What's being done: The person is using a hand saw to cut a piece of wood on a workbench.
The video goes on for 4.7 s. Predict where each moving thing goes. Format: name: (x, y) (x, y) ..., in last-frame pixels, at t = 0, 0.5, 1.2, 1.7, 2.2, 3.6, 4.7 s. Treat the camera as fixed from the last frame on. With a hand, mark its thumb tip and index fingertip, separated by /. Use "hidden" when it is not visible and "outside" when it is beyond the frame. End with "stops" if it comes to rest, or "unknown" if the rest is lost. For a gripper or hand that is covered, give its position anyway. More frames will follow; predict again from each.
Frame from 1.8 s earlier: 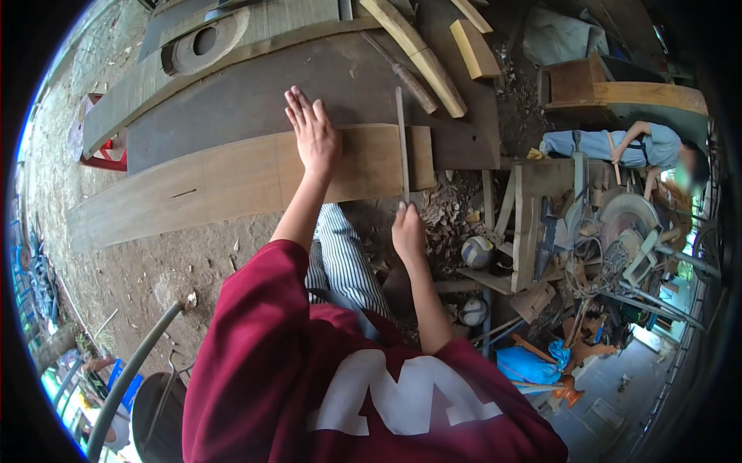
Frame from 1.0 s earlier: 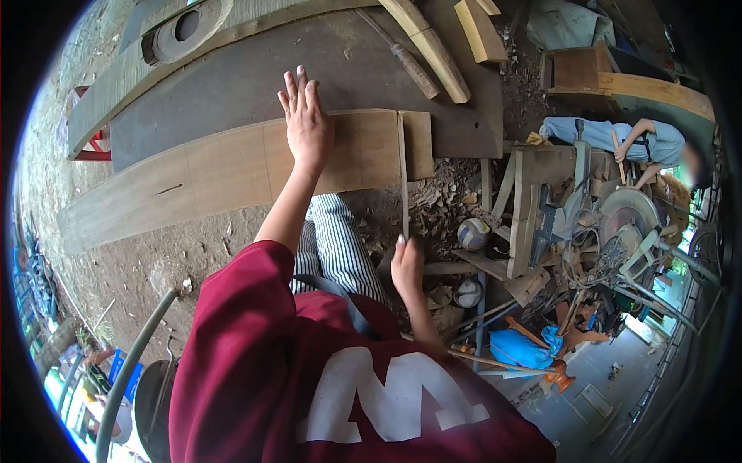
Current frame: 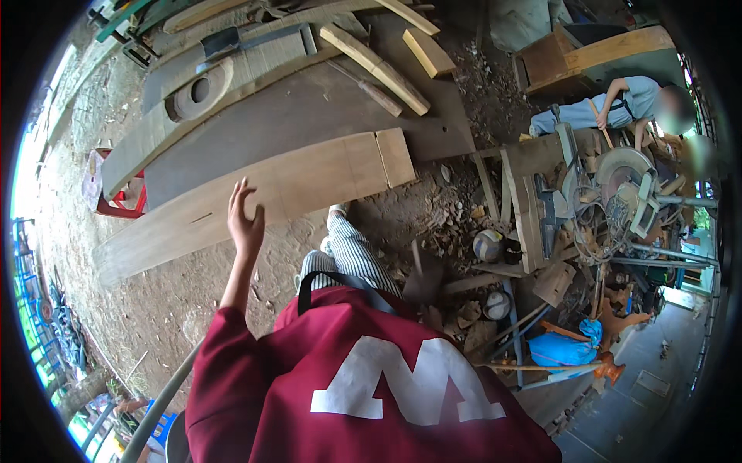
long thin wooden plank: (267, 191) (267, 191) (267, 191) (243, 193) (216, 180) (218, 177) (212, 164)
thin hand saw blade: (417, 259) (427, 208) (424, 197) (405, 164) (396, 101) (399, 95) (314, 67)
left hand: (258, 205)/(255, 187) (235, 290)/(228, 286) (238, 295)/(233, 276) (208, 234)/(213, 192) (190, 203)/(189, 184) (188, 187)/(170, 184) (161, 195)/(153, 191)
right hand: (423, 304)/(424, 312) (430, 243)/(434, 245) (423, 254)/(426, 259) (408, 219)/(412, 228) (392, 164)/(394, 177) (392, 151)/(394, 164) (327, 115)/(331, 132)

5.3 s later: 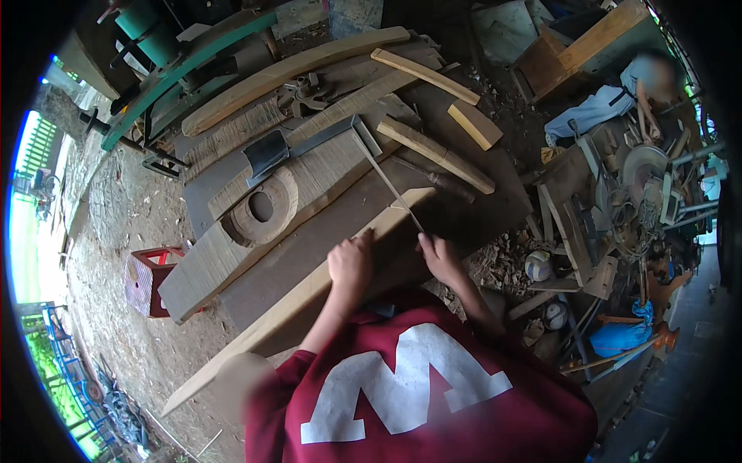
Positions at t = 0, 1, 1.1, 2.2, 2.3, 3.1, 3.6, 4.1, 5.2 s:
long thin wooden plank: (299, 297) (313, 296) (316, 296) (305, 291) (303, 285) (291, 283) (291, 284) (301, 277) (259, 314)
thin hand saw blade: (388, 183) (401, 207) (404, 206) (395, 198) (394, 193) (390, 175) (383, 182) (382, 180) (414, 183)
left hand: (364, 243)/(366, 234) (374, 261)/(369, 243) (374, 260)/(369, 243) (363, 248)/(361, 238) (364, 245)/(360, 239) (354, 238)/(349, 234) (356, 234)/(349, 233) (354, 240)/(346, 235) (362, 227)/(361, 231)
right hand: (421, 237)/(423, 248) (435, 254)/(438, 264) (435, 254)/(438, 264) (429, 240)/(443, 259) (426, 239)/(440, 256) (416, 232)/(419, 248) (410, 230)/(416, 245) (411, 231)/(420, 247) (418, 226)/(419, 240)

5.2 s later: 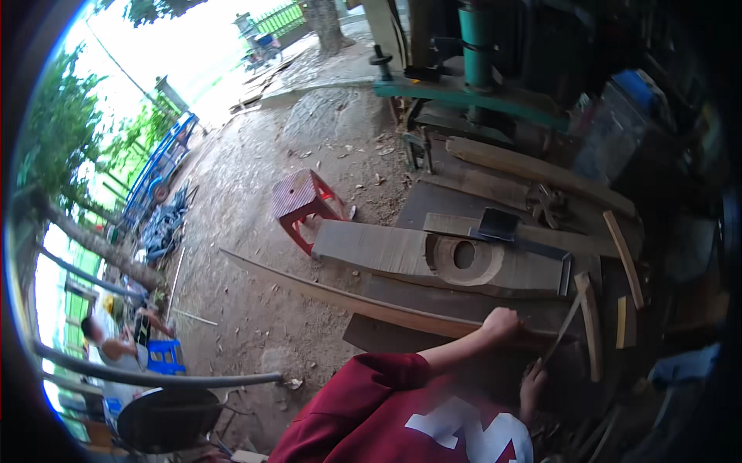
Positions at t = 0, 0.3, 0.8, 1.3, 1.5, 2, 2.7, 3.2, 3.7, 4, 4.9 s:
long thin wooden plank: (388, 313) (393, 318) (444, 307) (453, 311) (457, 309) (460, 308) (462, 315) (461, 314) (445, 313) (439, 313) (435, 315)
thin hand saw blade: (563, 328) (569, 326) (585, 311) (561, 315) (553, 318) (541, 324) (541, 328) (541, 332) (541, 329) (537, 333) (537, 334)
left hand: (512, 327)/(509, 329) (513, 336)/(510, 337) (504, 311)/(508, 287) (519, 282)/(501, 287) (519, 277)/(499, 285) (517, 268)/(498, 277) (509, 267)/(494, 276) (510, 276)/(494, 284) (511, 286)/(497, 291) (509, 288)/(495, 295) (509, 292)/(493, 301)
right hand: (540, 358)/(530, 368) (541, 360)/(537, 365) (557, 357)/(544, 365) (542, 368)/(535, 372) (535, 376)/(528, 377) (527, 372)/(523, 373) (532, 374)/(534, 373) (531, 376)/(533, 378) (528, 374)/(526, 381) (526, 376)/(523, 385) (531, 379)/(527, 391)

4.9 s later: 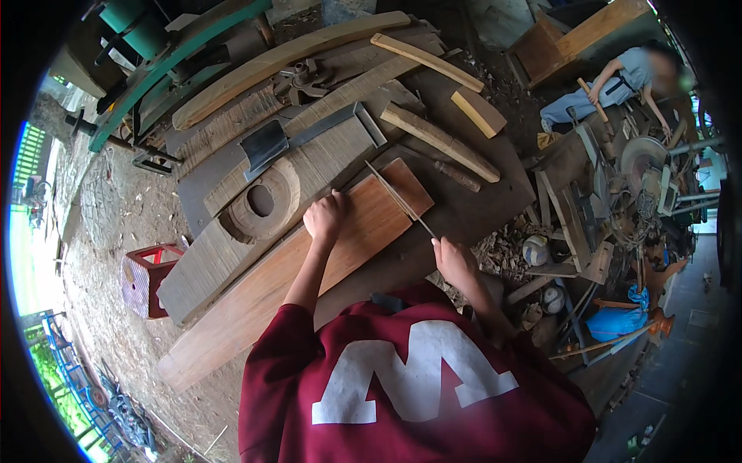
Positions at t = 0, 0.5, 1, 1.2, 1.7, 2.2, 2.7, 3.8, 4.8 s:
long thin wooden plank: (299, 272) (301, 268) (300, 270) (300, 270) (299, 268) (301, 265) (299, 276) (303, 267) (319, 280)
thin hand saw blade: (401, 200) (401, 200) (408, 199) (403, 199) (404, 203) (406, 203) (418, 217) (416, 180) (438, 147)
left hand: (338, 190)/(333, 209) (337, 192)/(335, 210) (337, 192)/(335, 210) (336, 192)/(335, 211) (338, 193)/(336, 210) (338, 192)/(337, 209) (339, 195)/(337, 212) (330, 184)/(326, 204) (350, 203)/(347, 221)
right hand: (436, 241)/(445, 251) (435, 241)/(443, 251) (441, 235)/(447, 246) (435, 239)/(443, 249) (436, 246)/(443, 254) (438, 246)/(443, 254) (450, 255)/(454, 265) (444, 232)/(434, 249) (451, 192)/(450, 196)

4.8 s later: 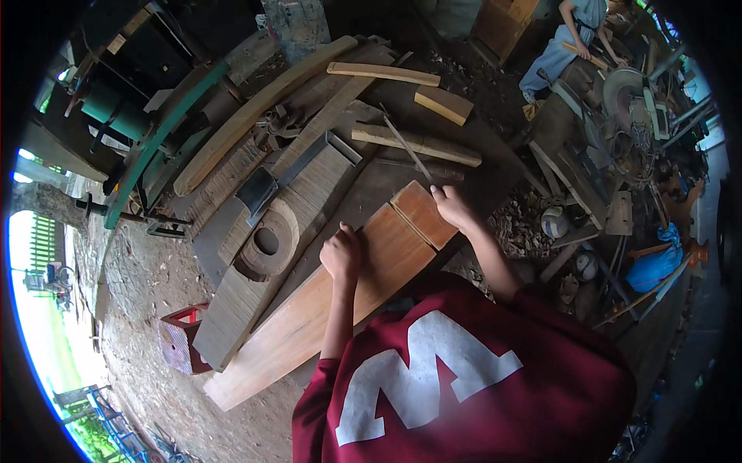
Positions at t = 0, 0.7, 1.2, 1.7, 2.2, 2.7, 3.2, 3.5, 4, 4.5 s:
long thin wooden plank: (330, 301) (322, 306) (318, 313) (319, 317) (321, 316) (322, 326) (328, 319) (337, 314) (341, 316) (317, 316)
thin hand saw blade: (409, 149) (398, 151) (409, 152) (403, 158) (401, 160) (369, 160) (345, 144) (333, 132) (342, 133) (444, 95)
left hand: (341, 223)/(345, 241) (350, 223)/(353, 241) (357, 225)/(360, 242) (360, 227)/(365, 244) (361, 230)/(363, 245) (356, 239)/(354, 254) (370, 251)/(348, 260) (372, 250)/(350, 263) (348, 325)/(326, 335) (334, 314)/(313, 327)
right hand: (433, 187)/(436, 191) (432, 189)/(435, 191) (432, 188)/(440, 192) (428, 193)/(447, 200) (421, 187)/(433, 198) (405, 189)/(413, 193) (387, 175)/(397, 175) (382, 168)/(388, 169) (389, 166)/(396, 173) (427, 153)/(423, 167)

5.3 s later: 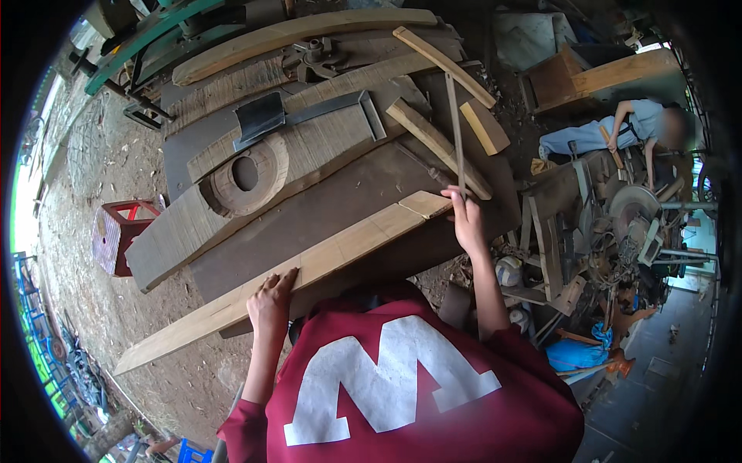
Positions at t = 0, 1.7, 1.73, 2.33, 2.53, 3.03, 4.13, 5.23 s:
long thin wooden plank: (290, 275) (301, 283) (300, 283) (299, 283) (296, 279) (281, 263) (291, 275) (293, 289)
thin hand saw blade: (457, 134) (415, 221) (414, 222) (417, 217) (418, 203) (399, 161) (416, 188) (421, 214)
left hand: (289, 293)/(291, 271) (298, 305)/(301, 282) (298, 305)/(301, 282) (291, 302)/(299, 278) (290, 301)/(297, 271) (270, 276)/(283, 258) (284, 291)/(284, 276) (294, 306)/(295, 286)
right hand: (458, 193)/(447, 193) (443, 271)/(449, 271) (444, 270)/(450, 270) (439, 271)/(445, 274) (438, 260)/(442, 264) (425, 227)/(429, 232) (434, 250)/(438, 236) (432, 267)/(433, 272)

